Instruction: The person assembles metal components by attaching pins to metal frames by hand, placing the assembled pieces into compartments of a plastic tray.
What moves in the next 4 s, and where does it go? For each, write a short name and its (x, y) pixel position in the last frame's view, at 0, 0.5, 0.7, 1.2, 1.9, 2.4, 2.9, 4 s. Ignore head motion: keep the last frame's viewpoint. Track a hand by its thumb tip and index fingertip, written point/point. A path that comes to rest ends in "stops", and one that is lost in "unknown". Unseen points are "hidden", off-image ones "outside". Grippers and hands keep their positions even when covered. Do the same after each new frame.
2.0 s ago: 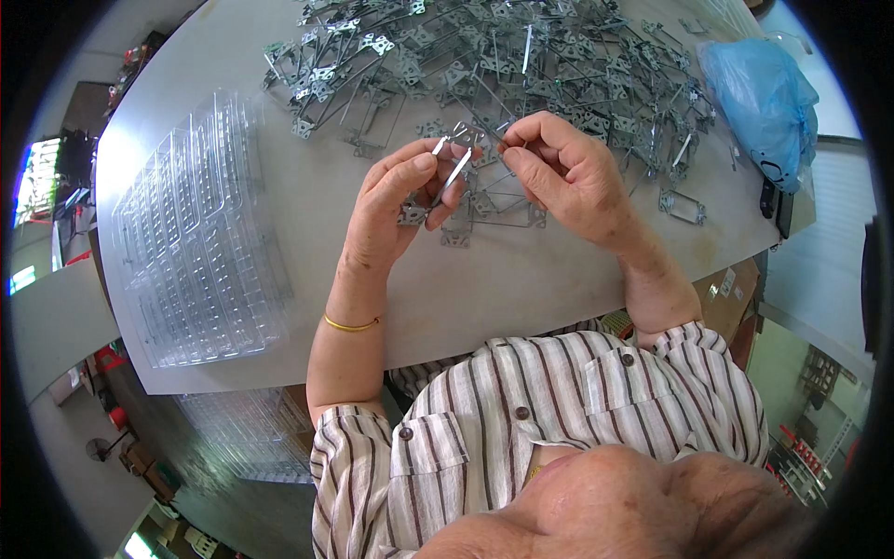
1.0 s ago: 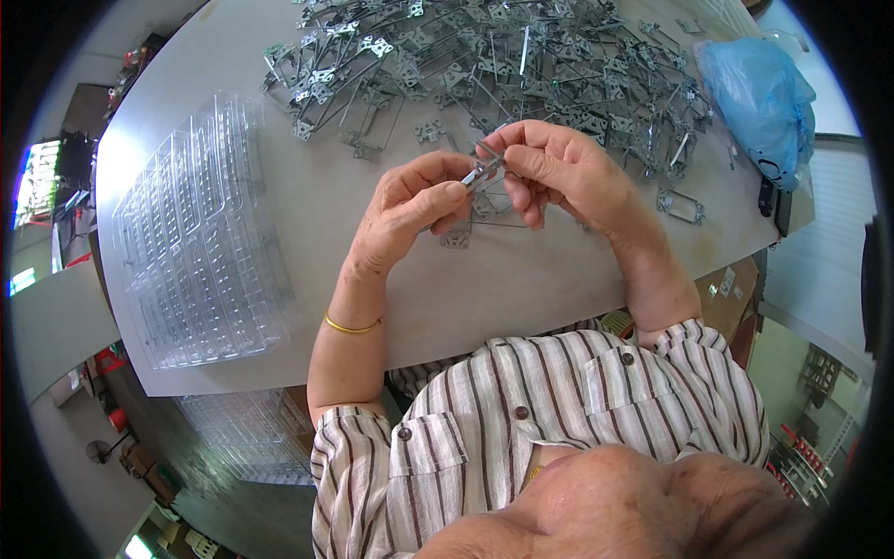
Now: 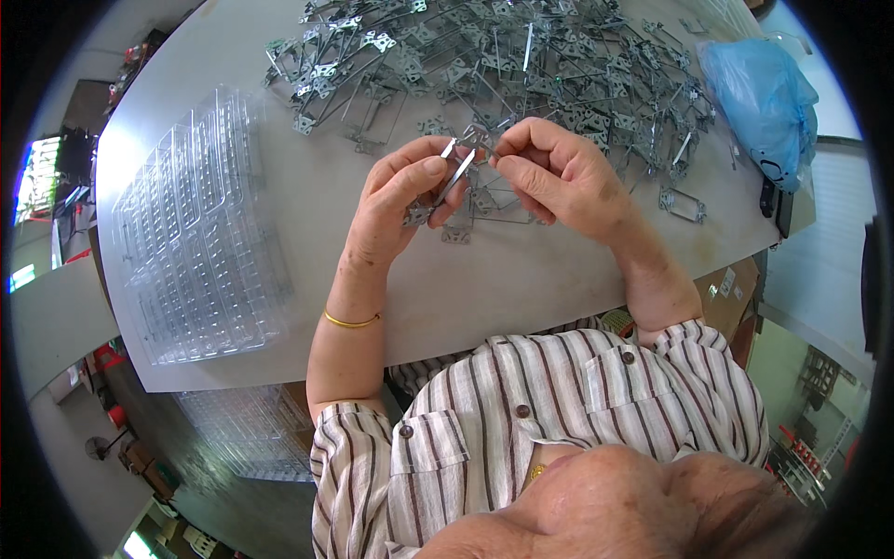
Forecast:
rectangular metal frame: (447, 175) (469, 176) (467, 193) (470, 186) (423, 152) (429, 153) (489, 154) (489, 171)
thin metal pin tool: (493, 154) (499, 153) (495, 154) (498, 151) (486, 187) (488, 163) (512, 131) hidden
left hand: (438, 157)/(470, 155) (467, 180)/(479, 159) (475, 190)/(487, 164) (464, 178)/(487, 154) (394, 145)/(434, 103) (410, 158)/(442, 112) (493, 194)/(480, 142) (460, 207)/(454, 190)
right hand: (506, 160)/(500, 161) (503, 160)/(502, 169) (499, 160)/(501, 170) (505, 158)/(505, 169) (496, 195)/(501, 199) (499, 175)/(501, 182) (525, 144)/(512, 135) (536, 127)/(523, 123)

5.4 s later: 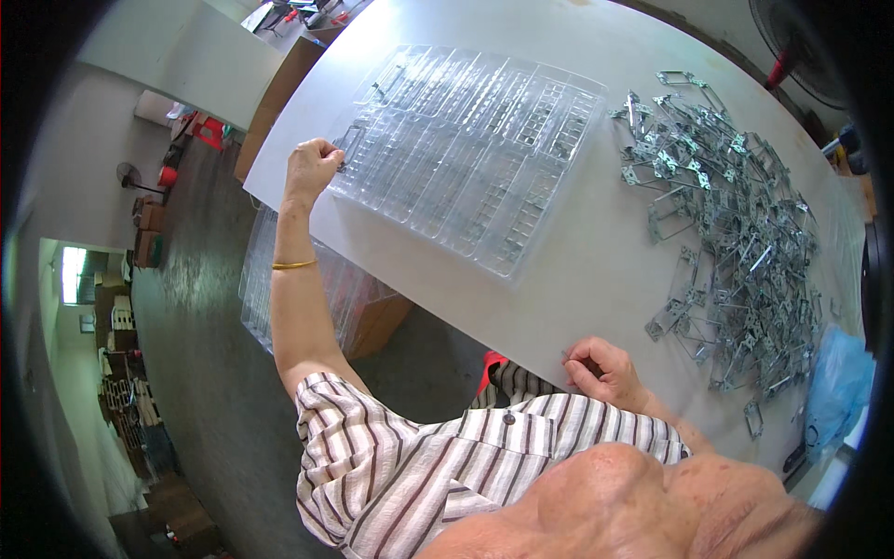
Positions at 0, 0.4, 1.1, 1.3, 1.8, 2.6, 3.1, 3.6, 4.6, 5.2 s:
rectangular metal frame: (351, 143) (351, 145) (382, 145) stops
rectangular metal frame: (708, 334) (708, 334) (708, 334) (708, 334) (708, 334) (716, 283) (714, 283) (704, 290) (704, 288) (690, 298)
thin metal pin tool: (566, 355) (563, 356) (562, 359) (557, 354) (578, 367) (666, 307) (717, 264) (732, 277) (716, 296) (704, 295)
left hand: (340, 151)/(334, 153) (344, 157)/(341, 160) (342, 147)/(339, 155) (337, 134)/(334, 131) (644, 297)/(659, 279) (692, 284)/(692, 258) (684, 291)/(682, 259) (694, 271)/(688, 287) (687, 291)/(686, 269) (687, 314)/(685, 297)
right hand: (570, 367)/(573, 363) (569, 370)/(571, 365) (568, 369)/(571, 364) (565, 361)/(568, 358) (571, 384)/(575, 377) (691, 344)/(688, 344) (717, 279)/(716, 277) (723, 293)/(728, 289) (713, 300)/(717, 294) (702, 305)/(700, 308)

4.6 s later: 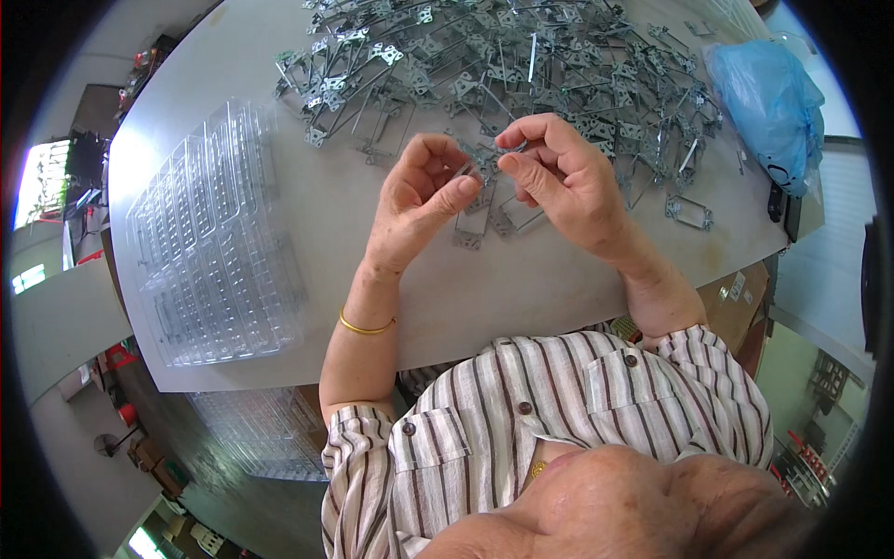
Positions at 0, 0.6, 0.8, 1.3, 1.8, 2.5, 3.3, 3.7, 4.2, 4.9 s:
rectangular metal frame: (467, 170) (469, 190) (483, 203) (441, 176) (446, 181) (469, 180) (441, 182) (445, 180) (462, 195) (430, 169)
thin metal pin tool: (511, 150) (499, 159) (519, 139) (490, 150) (489, 151) (491, 160) (490, 153) (488, 165) (488, 169) (487, 156)
left hand: (472, 176)/(460, 151) (496, 196)/(490, 173) (510, 214)/(504, 190) (428, 147)/(468, 158) (439, 158)/(464, 153) (465, 178)/(477, 167) (437, 150)/(446, 167) (446, 160)/(451, 165) (476, 185)/(465, 171) (419, 158)/(434, 123)
right hand: (508, 159)/(512, 145) (504, 173)/(510, 175) (520, 159)/(527, 162) (507, 166)/(507, 160) (505, 170)/(506, 159) (506, 153)/(489, 156) (506, 159)/(502, 163) (497, 176)/(495, 178) (496, 165)/(489, 168) (502, 171)/(498, 168)

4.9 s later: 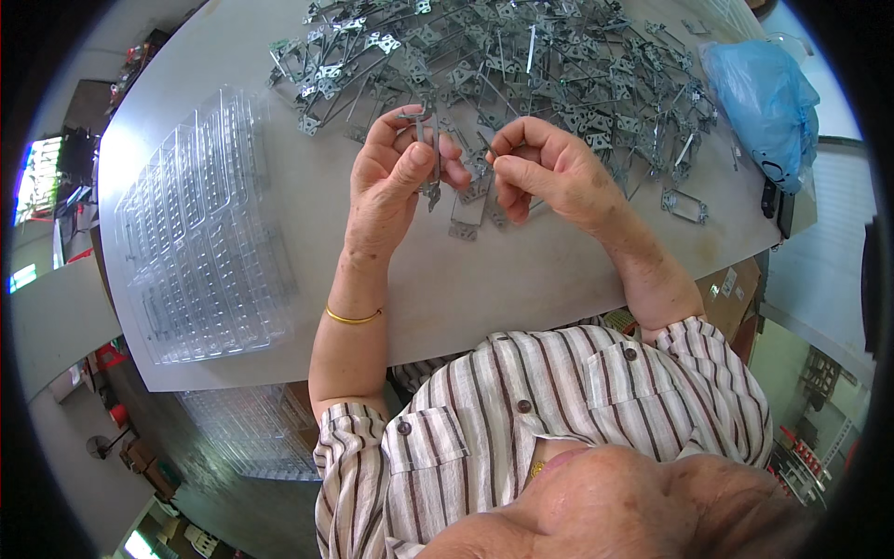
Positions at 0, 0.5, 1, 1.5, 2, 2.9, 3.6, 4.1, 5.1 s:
rectangular metal frame: (429, 157) (433, 142) (464, 160) (462, 153) (458, 154) (486, 191) (455, 161) (458, 159) (486, 189)
thin metal pin tool: (486, 145) (494, 141) (509, 136) (517, 119) (515, 130) (512, 137) (498, 133) (498, 137) (518, 173)
left hand: (417, 145)/(432, 112) (418, 166)/(425, 98) (409, 133)/(441, 152) (434, 151)/(444, 179) (451, 163)/(452, 170) (495, 209)/(495, 171) (441, 151)/(462, 139) (444, 157)/(458, 140) (480, 201)/(484, 172)
right hand: (502, 161)/(496, 159) (499, 150)/(494, 150) (518, 146)/(529, 130) (531, 129)/(538, 120) (521, 141)/(522, 123) (516, 155)/(519, 156) (511, 153)/(514, 146) (513, 156)/(517, 150) (514, 152)/(507, 168)

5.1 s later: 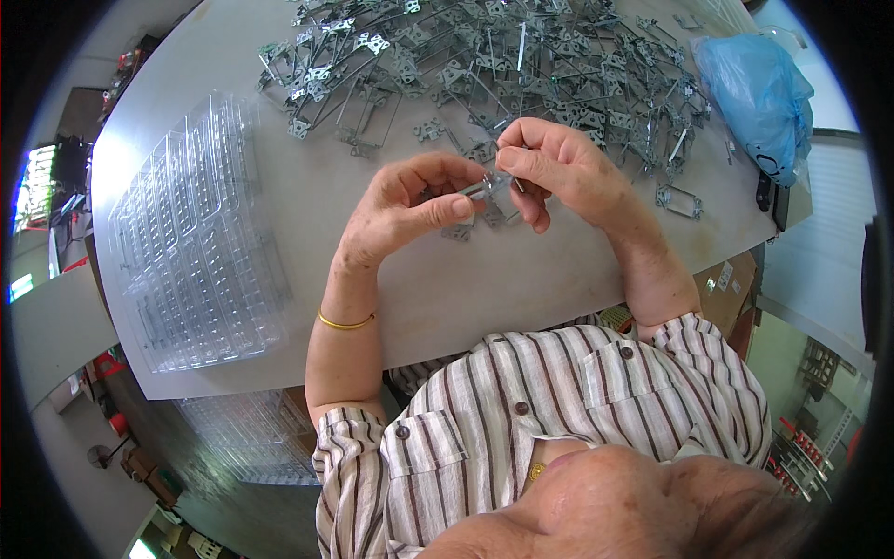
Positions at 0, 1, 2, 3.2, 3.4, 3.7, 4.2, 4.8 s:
rectangular metal frame: (478, 189) (469, 165) (461, 173) (495, 164) (494, 162) (442, 140) (124, 256) (134, 242)
thin metal pin tool: (510, 172) (490, 151) (501, 124) (561, 111) (559, 109) (564, 97) (437, 295) (427, 306)
left hand: (472, 201)/(475, 171) (460, 172)/(462, 149) (446, 152)/(473, 147) (465, 158)/(470, 148) (467, 164)/(472, 156) (427, 180)/(424, 173) (131, 275)/(134, 273) (132, 251)/(134, 254)
right hand: (505, 151)/(499, 167) (497, 160)/(491, 166) (509, 144)/(498, 136) (570, 123)/(556, 119) (570, 121)/(556, 117) (574, 106)/(559, 105) (450, 289)/(448, 289) (441, 311)/(438, 307)

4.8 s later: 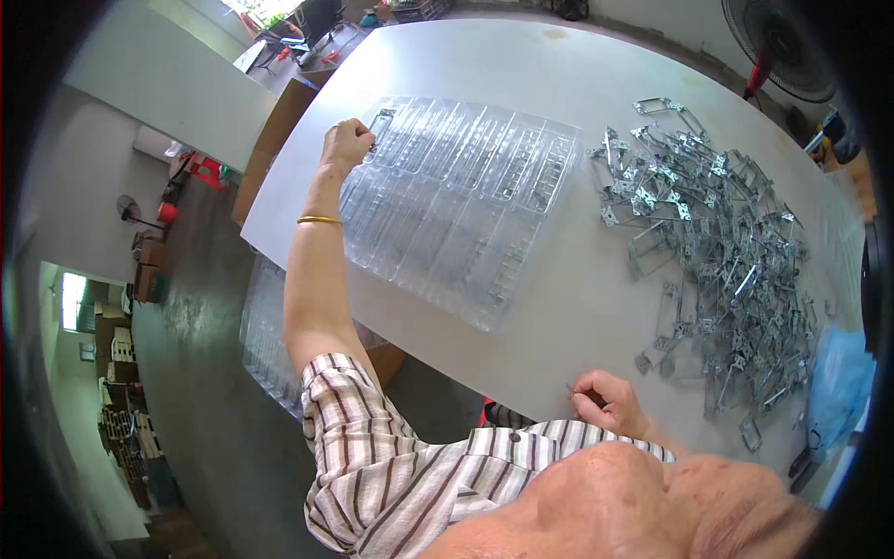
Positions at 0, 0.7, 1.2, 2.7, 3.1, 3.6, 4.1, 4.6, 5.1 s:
rectangular metal frame: (377, 130) (388, 134) (374, 135) (482, 155) stops
rectangular metal frame: (654, 352) (654, 352) (654, 352) (654, 352) (643, 321) (643, 321) (668, 335) (652, 329) (650, 328)
thin metal pin tool: (571, 390) (573, 391) (571, 393) (572, 402) (577, 400) (613, 387) (704, 310) (712, 307) (683, 329)
left hand: (371, 134)/(368, 137) (378, 144)/(375, 142) (366, 140)/(366, 138) (637, 341)/(644, 323) (640, 332)/(635, 297) (628, 329)/(629, 302) (649, 341)/(648, 334) (663, 310)/(664, 334) (664, 311)/(659, 332)
right hand: (578, 400)/(578, 396) (579, 401)/(581, 396) (578, 404)/(579, 398) (576, 411)/(579, 406) (587, 409)/(590, 407) (612, 403)/(614, 394) (703, 323)/(700, 317) (707, 325)/(706, 321) (682, 342)/(685, 336)

